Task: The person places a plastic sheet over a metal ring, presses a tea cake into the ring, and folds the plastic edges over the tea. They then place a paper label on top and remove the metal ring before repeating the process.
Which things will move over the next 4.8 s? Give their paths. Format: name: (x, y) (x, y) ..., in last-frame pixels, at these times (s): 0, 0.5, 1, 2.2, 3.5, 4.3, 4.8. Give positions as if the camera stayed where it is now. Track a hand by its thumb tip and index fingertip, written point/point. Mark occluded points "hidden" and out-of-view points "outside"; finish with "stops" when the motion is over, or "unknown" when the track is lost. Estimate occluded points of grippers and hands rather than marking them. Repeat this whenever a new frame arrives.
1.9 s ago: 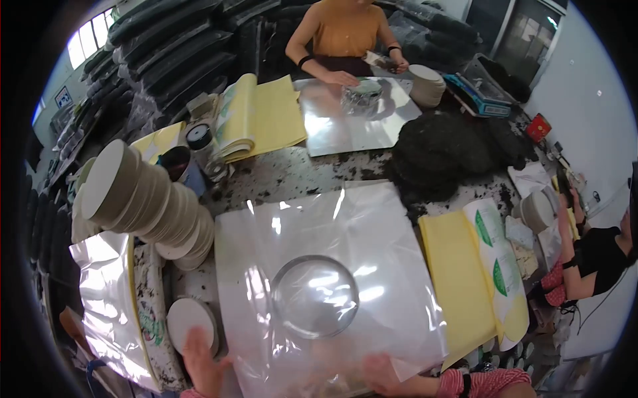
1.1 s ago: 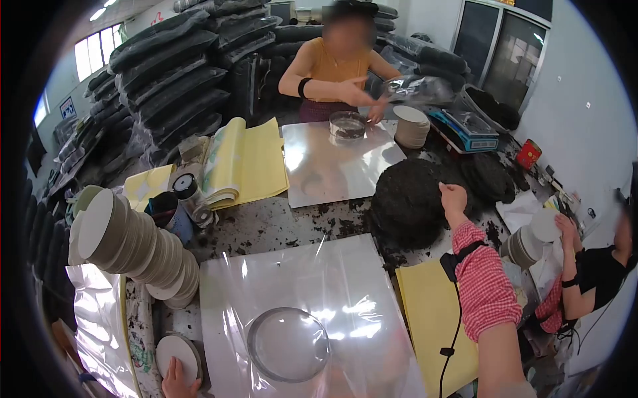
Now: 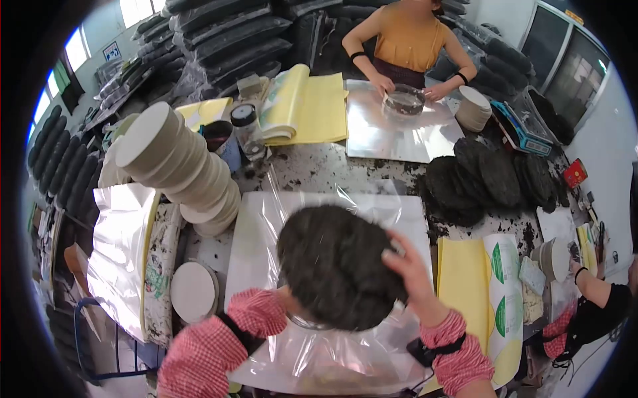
clear plastic sheet: (329, 298) (329, 298) (329, 298) (334, 298) (324, 282) (323, 283) (328, 297)
dark round tea cake: (339, 267) (320, 285) (322, 292) (321, 295) (322, 289) (321, 291) (322, 298)
left hand: (325, 300)/(343, 282) (297, 286)/(295, 262) (303, 316)/(312, 273) (293, 335)/(284, 307) (328, 310)/(322, 277) (336, 311)/(331, 270) (328, 319)/(332, 276)
right hand: (384, 252)/(385, 231) (322, 308)/(330, 286) (325, 308)/(324, 273) (357, 330)/(382, 289) (326, 301)/(326, 293) (340, 290)/(352, 261) (494, 323)/(502, 318)

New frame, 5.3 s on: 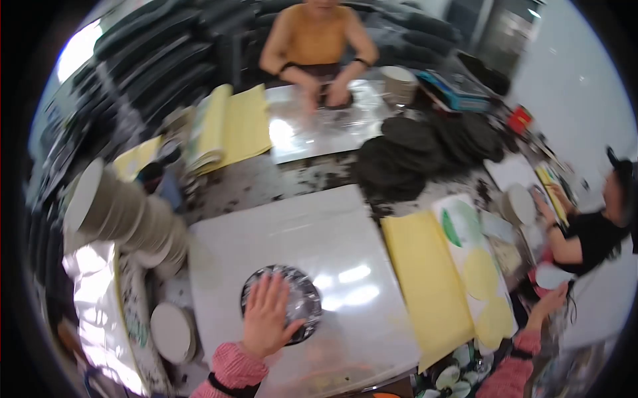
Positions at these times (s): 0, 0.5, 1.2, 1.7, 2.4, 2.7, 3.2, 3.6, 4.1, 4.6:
metal ring: (281, 305) (281, 305) (274, 302) (284, 309) (286, 348) (284, 341) outside (278, 300) stops
round green paper label: (551, 276) (272, 310) (274, 307) (278, 304) hidden hidden hidden hidden hidden hidden
clear plastic sheet: hidden hidden hidden hidden (267, 312) (271, 312) (271, 313) (290, 298) stops
left hand: (302, 321)/(283, 282) (298, 320)/(298, 294) (293, 311)/(278, 282) (245, 313)/(232, 298) (234, 397)/(229, 391) (222, 390)/(213, 381) (213, 378)/(208, 376) (239, 388)/(237, 384) (161, 344)/(156, 328) (193, 351)/(177, 335)
right hand: (563, 282)/(564, 278) (293, 342)/(290, 294) (275, 273)/(279, 255) (324, 302)/(318, 290) (323, 370)/(308, 334) (317, 370)/(313, 347) outside/(283, 389) (362, 374)/(350, 362) (373, 328)/(367, 320) (421, 155)/(417, 133)

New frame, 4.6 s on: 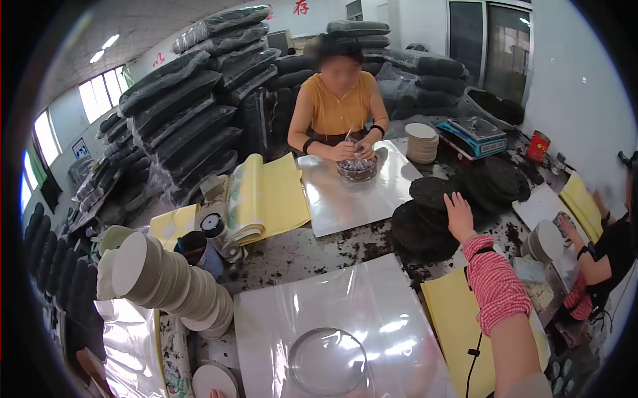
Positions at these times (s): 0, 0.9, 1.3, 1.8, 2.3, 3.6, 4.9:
clear plastic sheet: (334, 343) (334, 343) (334, 343) (334, 343) (334, 343) (334, 343) (342, 366)
white cardboard disc: (213, 384) (327, 361) hidden hidden hidden hidden hidden
dark round tea cake: (436, 193) (384, 264) (330, 336) (328, 362) (331, 363) (327, 367) (327, 367)
left hand: outside/(219, 391) (345, 381)/(353, 354) (317, 351)/(319, 332) (303, 361)/(302, 346) (320, 387)/(313, 354) (242, 393)/(228, 379) outside/(314, 377)
right hand: (452, 215)/(446, 194) (416, 278)/(407, 266) (380, 367)/(363, 353) (335, 384)/(324, 353) (336, 381)/(319, 342) (429, 351)/(435, 332) (365, 385)/(365, 357)

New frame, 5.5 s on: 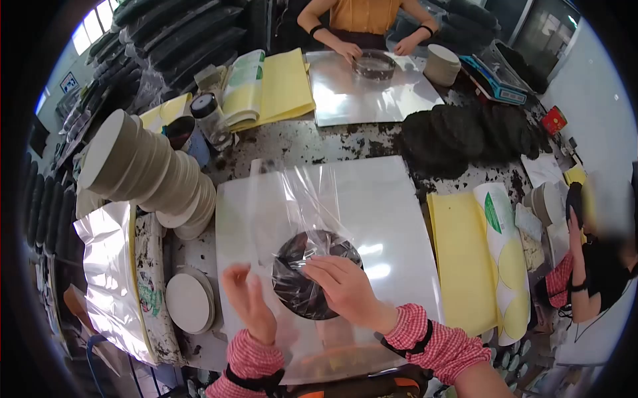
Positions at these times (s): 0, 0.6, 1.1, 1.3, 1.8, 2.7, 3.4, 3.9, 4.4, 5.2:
metal ring: (318, 275) (318, 275) (318, 275) (318, 275) (318, 275) (318, 275) (318, 275) (329, 301) (341, 287) (328, 293)
clear plastic sheet: (316, 264) (316, 273) (318, 272) (320, 273) (318, 272) (316, 270) (318, 271) (318, 271) (232, 315) hidden
dark round tea cake: (318, 275) (312, 275) (315, 275) (314, 276) (312, 275) (316, 272) (319, 271) (319, 271) (234, 312) hidden
round green paper label: (496, 210) (496, 210) (496, 210) (496, 210) (495, 208) (315, 279) (308, 278) (283, 297) (224, 328) hidden
left hand: (279, 286)/(263, 267) (331, 284)/(319, 270) (338, 291)/(320, 254) (336, 291)/(318, 253) (336, 290)/(318, 253) (334, 297)/(335, 269) (285, 263)/(287, 242) (319, 351)/(325, 336) (207, 347)/(205, 337) (231, 358)/(226, 354)
right hand: (323, 283)/(306, 267) (333, 228)/(325, 239) (333, 271)/(330, 263) (355, 249)/(355, 246) (483, 220)/(489, 215) (328, 322)/(330, 275) (299, 293)/(293, 255) (368, 271)/(362, 256) (355, 274)/(360, 267) (361, 304)/(370, 275)

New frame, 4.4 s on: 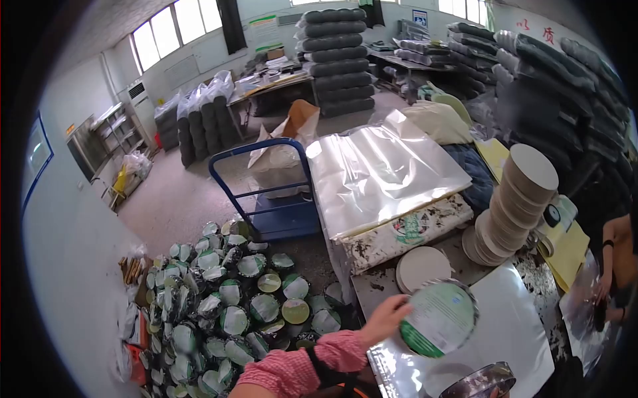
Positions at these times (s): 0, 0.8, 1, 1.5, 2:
metal ring: (478, 384) (486, 379) (484, 378) (488, 368) (488, 368)
left hand: (409, 306)/(408, 298) (422, 335)/(423, 329) (397, 355)/(402, 352) (406, 349)/(415, 345) (525, 150)/(503, 164)
right hand: (495, 387)/(495, 388) outside/(498, 396) outside outside/(496, 394) (557, 224)/(548, 232)

